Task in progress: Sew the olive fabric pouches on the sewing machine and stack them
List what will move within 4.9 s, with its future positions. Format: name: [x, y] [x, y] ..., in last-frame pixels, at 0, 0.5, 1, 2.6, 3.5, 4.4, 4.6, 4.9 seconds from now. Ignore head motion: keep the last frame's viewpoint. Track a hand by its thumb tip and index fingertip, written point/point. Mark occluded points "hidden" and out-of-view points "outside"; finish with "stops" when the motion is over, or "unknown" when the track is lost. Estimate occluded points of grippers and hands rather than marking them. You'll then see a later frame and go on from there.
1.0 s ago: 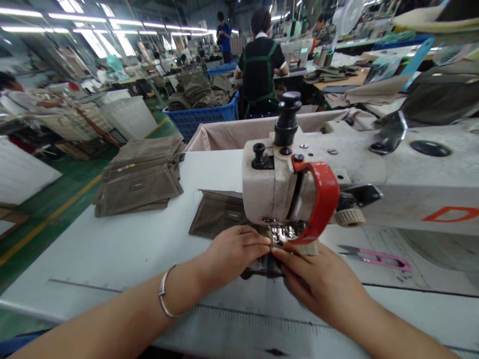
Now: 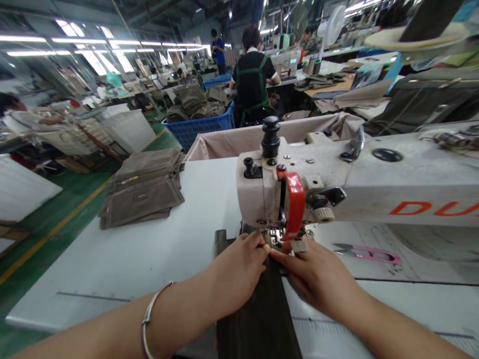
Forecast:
olive fabric pouch: [256, 304] [247, 287] [241, 286] [245, 279] [245, 278] [244, 273] [243, 261] [243, 244]
left hand: [269, 264]/[273, 259] [229, 277]/[213, 257] [216, 290]/[214, 262] [267, 358]/[278, 351] [269, 350]/[277, 348] [270, 347]/[278, 344] [268, 334]/[274, 330] [263, 303]/[274, 296]
right hand: [291, 267]/[271, 252] [292, 270]/[269, 253] [266, 292]/[267, 306] outside outside/[283, 356] outside/[280, 346] [293, 345]/[278, 330] [287, 315]/[271, 303]

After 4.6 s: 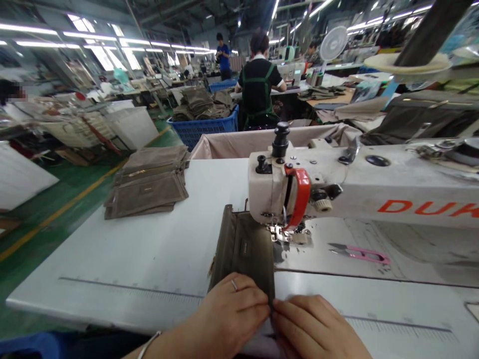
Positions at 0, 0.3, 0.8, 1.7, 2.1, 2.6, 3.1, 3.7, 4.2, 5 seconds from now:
olive fabric pouch: [244, 254] [244, 239] [240, 217] [237, 200] [222, 226] [228, 253] [233, 261] [232, 240] [230, 209] [231, 226]
left hand: [266, 322]/[271, 319] [261, 294]/[272, 288] [261, 259]/[268, 255] [263, 230]/[268, 229] [266, 239]/[269, 238] [250, 290]/[262, 278] [263, 299]/[275, 282] [265, 272]/[274, 256] [253, 248]/[260, 239] [271, 251]/[273, 250]
right hand: [289, 331]/[275, 318] [284, 305]/[270, 293] [281, 269]/[270, 260] [282, 252]/[272, 241] [282, 253]/[271, 241] [286, 263]/[269, 256] [289, 269]/[273, 264] [287, 262]/[271, 248] [293, 248]/[287, 243] [280, 254]/[271, 251]

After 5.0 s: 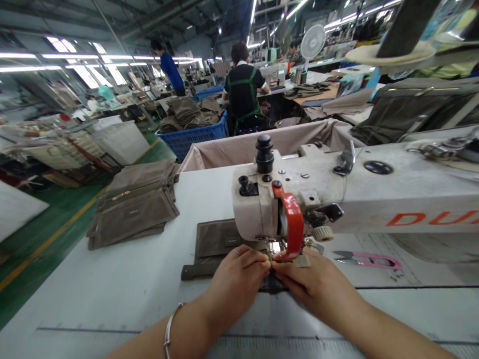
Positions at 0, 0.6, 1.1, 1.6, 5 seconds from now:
olive fabric pouch: [226, 245] [224, 236] [224, 236] [226, 235] hidden
olive fabric pouch: [133, 214] [133, 214] [133, 214] [133, 214] [138, 249]
left hand: [273, 271]/[274, 268] [266, 253]/[266, 251] [266, 251]/[266, 252] [263, 249]/[267, 252] [127, 297]/[134, 293]
right hand: [283, 272]/[272, 270] [280, 256]/[276, 253] stops

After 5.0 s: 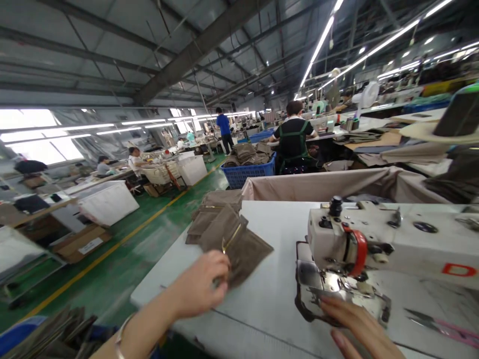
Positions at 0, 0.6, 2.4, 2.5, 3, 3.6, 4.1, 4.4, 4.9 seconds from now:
olive fabric pouch: [238, 246] [270, 334] [298, 288] [297, 288] [299, 286] [297, 282] [294, 282] [294, 282] [295, 278]
left hand: [223, 278]/[225, 277] [273, 307]/[275, 302] unknown

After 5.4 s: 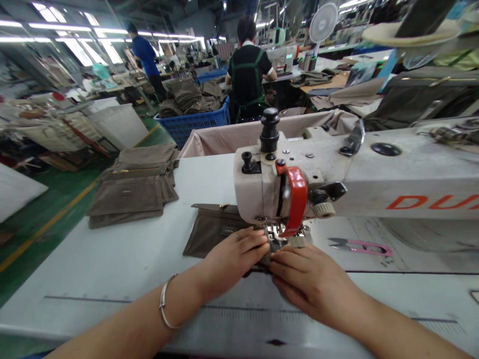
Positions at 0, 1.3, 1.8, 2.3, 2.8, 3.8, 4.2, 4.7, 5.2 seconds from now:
olive fabric pouch: [223, 232] [225, 230] [221, 229] [222, 229] [223, 231] [228, 233] [227, 231] [222, 228] [223, 211]
pink thread snips: [362, 246] [308, 255] [285, 248] [283, 246] [282, 244] [355, 244] stops
left hand: [258, 258]/[271, 250] [240, 251]/[261, 243] [254, 245]/[262, 242] [258, 247]/[264, 244] [257, 250]/[262, 250] [262, 269]/[272, 263] [265, 268]/[272, 263] [261, 267]/[268, 264] [262, 241]/[266, 240]
right hand: [281, 280]/[268, 274] [302, 257]/[303, 252] [285, 251]/[274, 249] [284, 249]/[274, 251] [291, 248]/[281, 248] [286, 280]/[278, 280] [290, 282]/[275, 277] [290, 282]/[267, 269] [282, 257]/[269, 242]

